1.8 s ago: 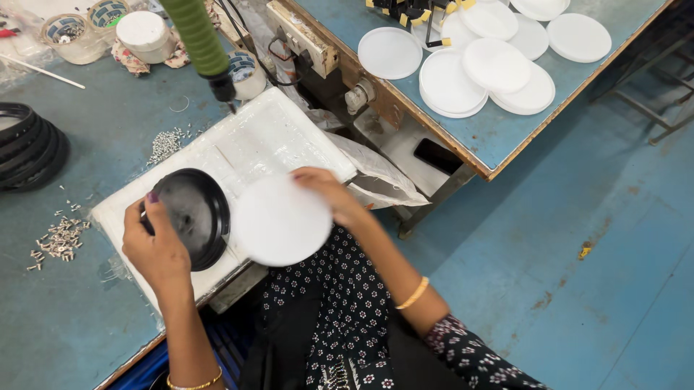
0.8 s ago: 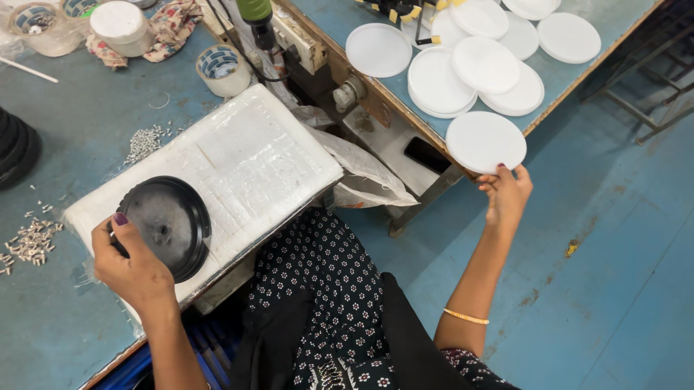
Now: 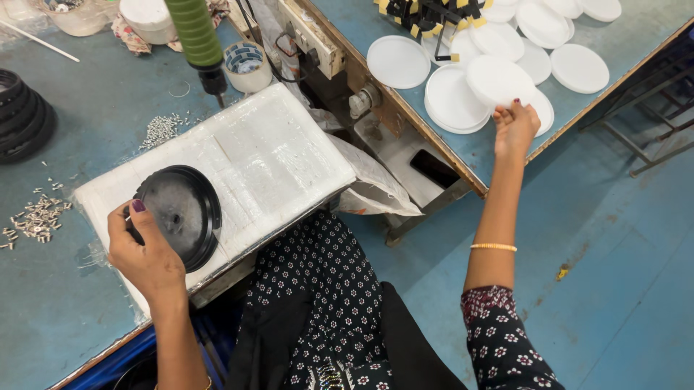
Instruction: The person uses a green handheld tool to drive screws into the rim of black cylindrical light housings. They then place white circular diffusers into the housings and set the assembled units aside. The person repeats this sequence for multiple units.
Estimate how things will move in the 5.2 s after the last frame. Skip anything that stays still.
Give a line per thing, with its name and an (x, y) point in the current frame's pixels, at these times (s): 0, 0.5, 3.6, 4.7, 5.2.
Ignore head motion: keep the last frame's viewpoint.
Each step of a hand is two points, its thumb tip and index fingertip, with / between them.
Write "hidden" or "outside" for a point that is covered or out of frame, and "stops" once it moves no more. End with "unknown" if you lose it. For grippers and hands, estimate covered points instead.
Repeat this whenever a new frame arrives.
white diffuser disc: (500, 81) (492, 77) hidden hidden (455, 108)
black cylindrical housing: hidden hidden outside (53, 309) (75, 273)
round light module with white face: hidden hidden outside (42, 305) (62, 268)
left hand: (136, 204)/(142, 205) (136, 204)/(141, 205) outside outside (27, 318)/(38, 324)
right hand: (516, 97)/(515, 98) (496, 93)/(496, 95) (261, 168)/(256, 168) (97, 326)/(108, 258) (99, 289)/(134, 236)

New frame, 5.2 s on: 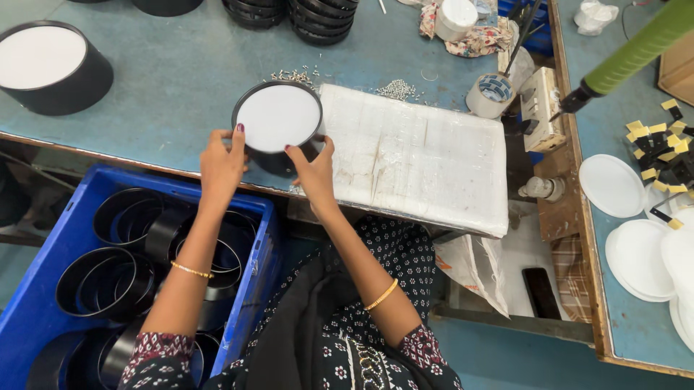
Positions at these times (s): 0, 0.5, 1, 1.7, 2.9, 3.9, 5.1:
black cylindrical housing: (279, 127) (326, 131) (397, 149) (409, 153) (408, 151) (412, 152) (418, 155)
round light module with white face: (278, 118) (324, 146) (395, 170) (412, 177) stops
green electric screwdriver: (634, 56) (634, 56) (634, 56) (611, 27) (582, 23) outside (534, 4)
left hand: (242, 129)/(236, 137) (299, 126)/(290, 93) (406, 164)/(406, 115) (442, 168)/(435, 120) (445, 172)/(438, 118) (408, 97)/(410, 94) (386, 184)/(383, 139)
right hand: (288, 148)/(322, 136) (358, 170)/(379, 120) (504, 134)/(544, 106) (553, 29)/(561, 27) (518, 28)/(528, 27) (472, 4)/(488, 0) (487, 16)/(508, 7)

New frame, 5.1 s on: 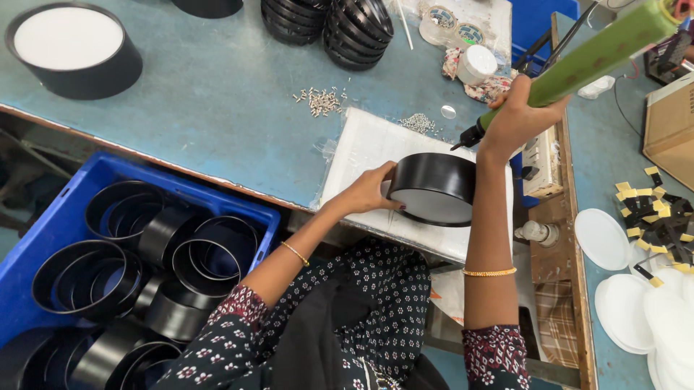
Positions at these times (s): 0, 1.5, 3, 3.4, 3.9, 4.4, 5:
black cylindrical housing: (435, 188) (433, 189) (431, 193) (431, 193) (431, 193) (438, 196) (415, 195)
round light module with white face: (433, 206) (431, 210) (426, 210) (426, 210) (426, 210) (432, 215) (409, 199)
green electric screwdriver: (564, 74) (603, 81) (601, 79) (537, 64) (530, 76) (533, 92) (630, 166)
left hand: (402, 212)/(403, 168) (448, 200)/(446, 161) (455, 161)/(452, 157) (421, 136)/(422, 139) (352, 85)/(346, 84) (429, 194)/(429, 183) (391, 215)/(390, 215)
right hand: (524, 77)/(543, 72) (547, 83)/(553, 89) (570, 73)/(575, 78) (500, 66)/(515, 66) (501, 73)/(516, 72) (517, 78)/(533, 76) (499, 181)/(523, 174)

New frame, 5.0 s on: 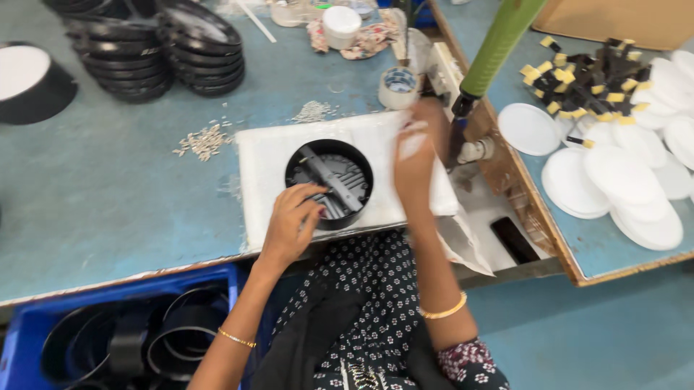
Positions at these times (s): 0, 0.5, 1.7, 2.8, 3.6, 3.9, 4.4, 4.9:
black cylindrical housing: (329, 184) (322, 182) (321, 185) (345, 175) hidden hidden outside outside
round light module with white face: (331, 187) (318, 188) (319, 189) (344, 182) (323, 156) (319, 165) (313, 168) (323, 156)
black mounting bracket strip: (331, 180) (311, 170) (644, 75) hidden hidden hidden hidden hidden
left hand: (321, 212)/(320, 212) (312, 206)/(317, 197) (309, 208)/(318, 209) (293, 166)/(303, 156) unknown
right hand: (397, 130)/(415, 112) (313, 180)/(328, 187) (644, 59)/(658, 57) (372, 178)/(368, 168) (384, 160)/(371, 155) (374, 168)/(364, 164) (366, 175)/(355, 166) (365, 164)/(363, 153)

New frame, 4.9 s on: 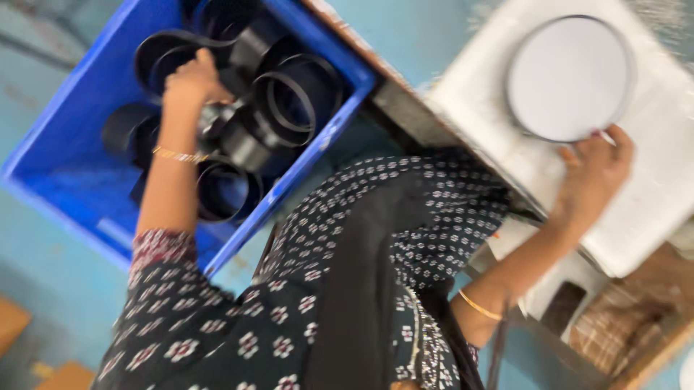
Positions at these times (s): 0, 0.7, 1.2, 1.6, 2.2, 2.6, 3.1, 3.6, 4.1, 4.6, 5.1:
round light module with white face: (569, 79) (558, 109) (578, 129) (597, 143) (601, 144) (602, 145) (596, 141) (597, 142) (593, 142) (571, 89) (595, 124)
left hand: (237, 104)/(205, 57) (526, 117)/(567, 73) (585, 141)/(617, 103) (606, 173)/(624, 145) (608, 168)/(628, 145) (612, 169)/(629, 146) (608, 166)/(625, 146) (608, 171)/(625, 148) (603, 170)/(620, 147) (584, 54)/(595, 36) (583, 141)/(635, 95)
right hand: (596, 137)/(608, 124) (576, 146)/(616, 129) outside outside outside outside outside outside outside (637, 123)/(611, 99) (582, 154)/(623, 122)

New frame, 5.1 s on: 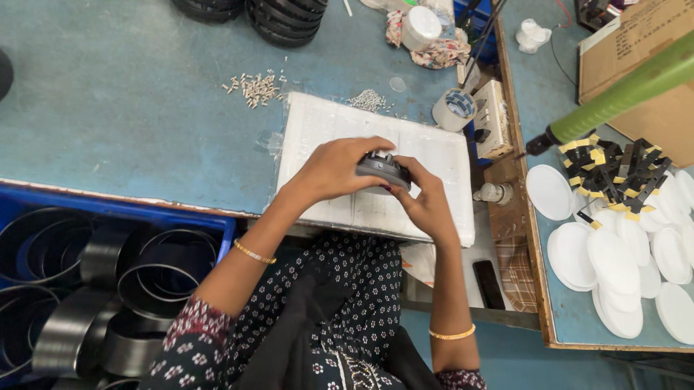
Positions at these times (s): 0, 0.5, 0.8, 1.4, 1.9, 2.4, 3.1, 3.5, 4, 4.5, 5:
round light module with white face: (382, 170) (387, 173) (388, 172) (390, 172) (391, 172) (392, 178) (391, 190) (391, 190) (393, 192) (381, 158) (380, 158)
green electric screwdriver: (613, 100) (548, 49) (553, 86) (504, 94) (487, 110) (523, 96) (614, 116) stops
left hand: (381, 183)/(385, 147) (401, 185)/(396, 162) (404, 180)/(397, 157) (405, 182)/(398, 158) (404, 184)/(398, 159) (406, 190)/(401, 168) (402, 203)/(400, 183) (403, 203)/(400, 184) (405, 204)/(400, 185) (401, 162)/(376, 149) (396, 155)/(375, 149)
right hand: (391, 189)/(394, 161) (560, 20)/(614, 1) (565, 46)/(575, 43) (530, 56)/(540, 46) (523, 78)/(531, 65) (573, 54)/(577, 28) (433, 102)/(429, 95) (406, 118)/(398, 117) (373, 101)/(371, 98) (408, 171)/(406, 164) (389, 185)/(394, 167)

